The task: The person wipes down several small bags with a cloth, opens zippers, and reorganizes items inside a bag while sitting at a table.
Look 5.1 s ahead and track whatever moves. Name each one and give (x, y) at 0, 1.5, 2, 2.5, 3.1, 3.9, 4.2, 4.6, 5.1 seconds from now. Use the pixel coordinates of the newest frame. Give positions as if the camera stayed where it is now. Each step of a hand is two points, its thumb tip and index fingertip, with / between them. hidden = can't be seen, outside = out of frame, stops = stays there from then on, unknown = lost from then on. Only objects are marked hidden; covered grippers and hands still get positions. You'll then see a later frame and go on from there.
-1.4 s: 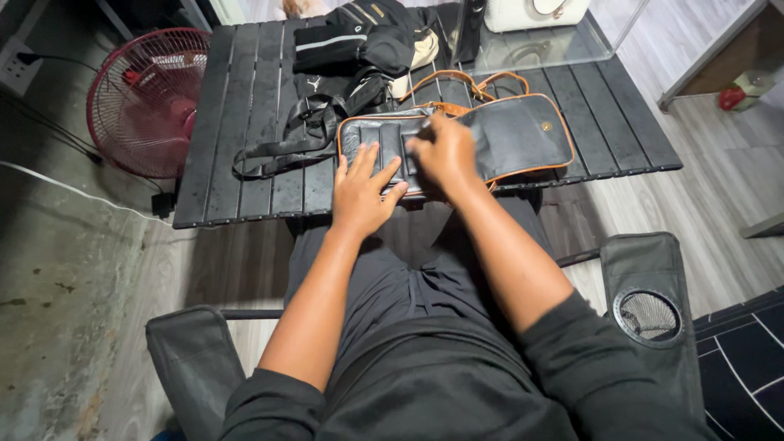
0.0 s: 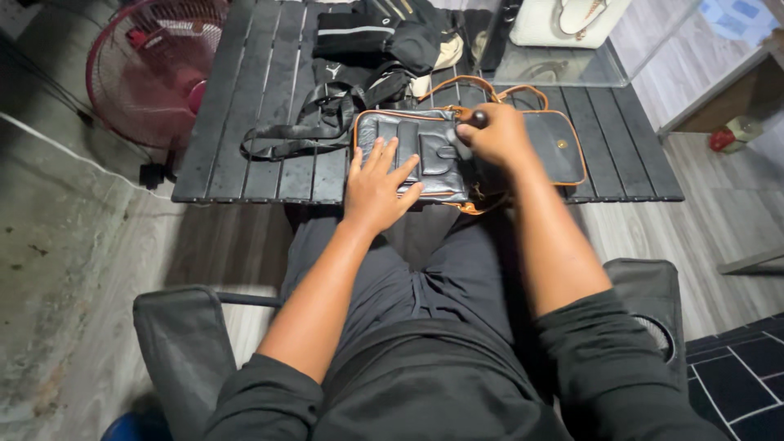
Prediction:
small dark-handled cleaning brush: (470, 125) (410, 181) (387, 168) (388, 180) (385, 131) (389, 179) (395, 134) (377, 134) (383, 127)
left hand: (420, 186)/(415, 157) (384, 155)/(386, 132) (391, 171)/(397, 147) (390, 190)/(386, 177) (386, 136)/(388, 121) (389, 196)/(393, 181) (400, 140)/(398, 133) (378, 134)/(379, 123) (378, 132)/(380, 126)
right hand: (461, 131)/(465, 121) (411, 184)/(416, 167) (386, 176)/(389, 155) (424, 168)/(427, 149) stops

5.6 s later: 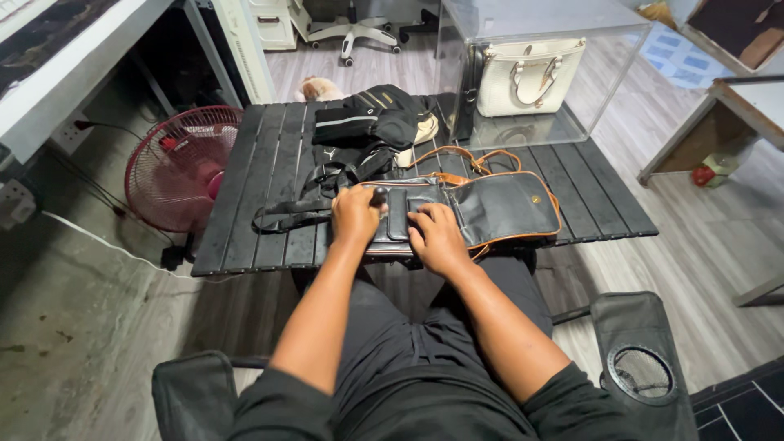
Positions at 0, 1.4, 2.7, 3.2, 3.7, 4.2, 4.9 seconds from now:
small dark-handled cleaning brush: (379, 198) (432, 231) (405, 243) (435, 210) (417, 201) (401, 207) (395, 208)
left hand: (383, 204)/(377, 202) (403, 253)/(387, 213) (400, 253)/(386, 211) (405, 253)/(385, 215) (409, 252)/(390, 200) (410, 251)/(378, 190) (405, 252)/(370, 185)
right hand: (412, 232)/(412, 216) (430, 235)/(435, 223) (406, 247)/(413, 241) (424, 212)/(435, 207) (406, 209)/(416, 200) (392, 218)/(396, 210) (391, 213)/(400, 200)

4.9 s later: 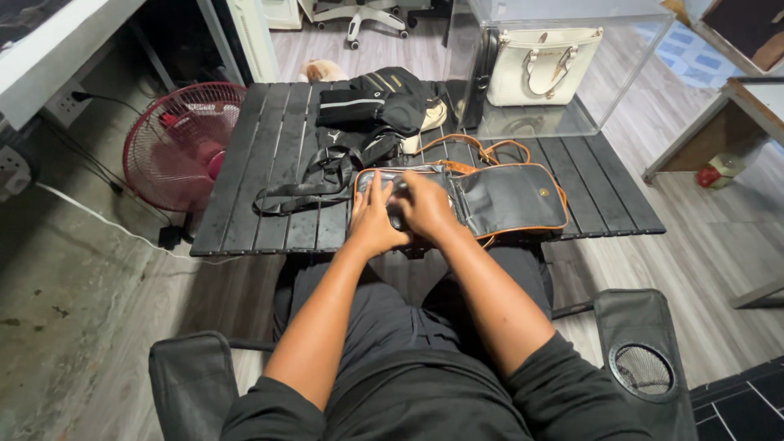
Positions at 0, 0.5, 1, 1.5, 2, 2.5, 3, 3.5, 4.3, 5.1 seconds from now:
small dark-handled cleaning brush: (401, 192) (410, 192) (454, 204) (435, 228) (427, 214) (432, 224) (425, 218) (415, 224) (416, 236) (403, 235)
left hand: (409, 238)/(375, 167) (410, 236)/(379, 170) (403, 222)/(401, 188) (403, 221)/(401, 187) (402, 222)/(401, 192) (402, 222)/(400, 191) (401, 223)/(401, 193) (393, 229)/(408, 195) (416, 234)/(425, 212) (405, 245)/(405, 235)
right hand: (396, 197)/(405, 184) (407, 195)/(415, 186) (447, 210)/(458, 198) (437, 233)/(440, 221) (416, 220)/(426, 203) (422, 228)/(433, 218) (417, 222)/(428, 216) (402, 235)/(415, 215) (425, 217)/(426, 214) (426, 217)/(428, 214)

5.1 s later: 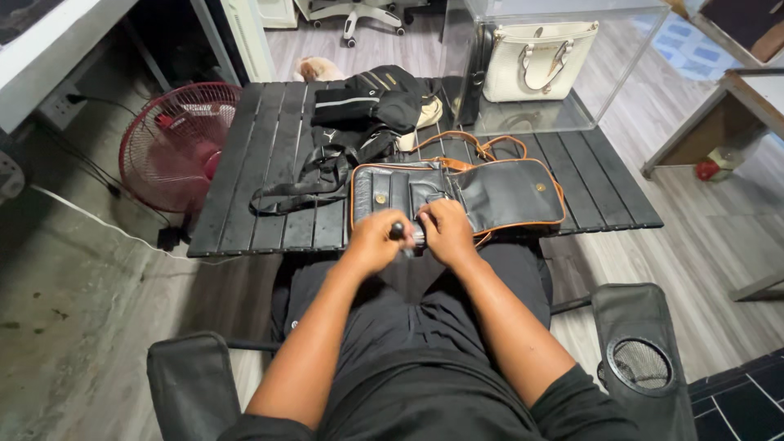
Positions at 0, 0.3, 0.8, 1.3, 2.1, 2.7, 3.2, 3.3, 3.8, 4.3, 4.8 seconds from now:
small dark-handled cleaning brush: (399, 234) (380, 207) (370, 190) (368, 182) (375, 209) (439, 175) (450, 178) (414, 171) (408, 168) (404, 209) (428, 173)
left hand: (402, 244)/(401, 234) (382, 209)/(382, 205) (374, 190)/(374, 187) (374, 186)/(374, 181) (386, 222)/(380, 208) (444, 192)/(442, 176) (452, 196)/(456, 177) (417, 184)/(415, 161) (414, 175)/(410, 166) (408, 230)/(409, 206) (418, 217)/(395, 175)
right hand: (422, 215)/(425, 213) (419, 220)/(422, 218) (424, 233)/(412, 225) (424, 237)/(414, 232) (424, 239)/(418, 233) (426, 245)/(414, 237) (424, 243)/(415, 238) (426, 244)/(416, 239) (428, 242)/(418, 238) (421, 237)/(419, 227) (426, 177)/(428, 170)

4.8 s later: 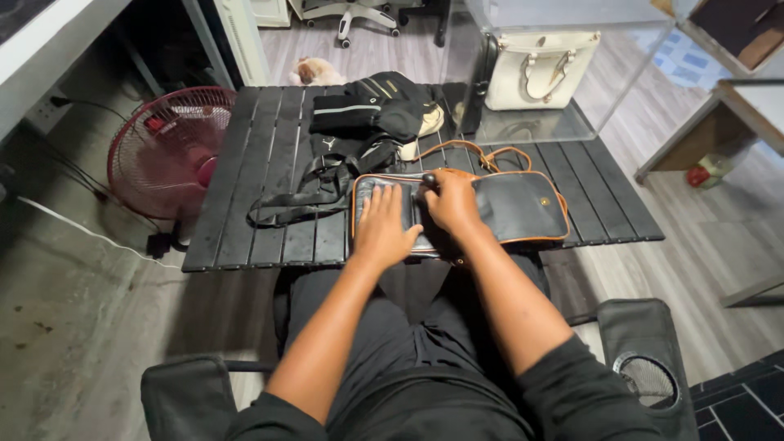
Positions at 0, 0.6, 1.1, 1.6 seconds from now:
small dark-handled cleaning brush: (429, 184) (425, 201) (426, 204) (448, 191)
left hand: (418, 227)/(395, 185) (413, 245)/(399, 195) (415, 246)/(404, 196) (422, 244)/(399, 199)
right hand: (426, 188)/(428, 180) (420, 208)/(432, 201) (422, 217)/(434, 207) (448, 197)/(451, 176)

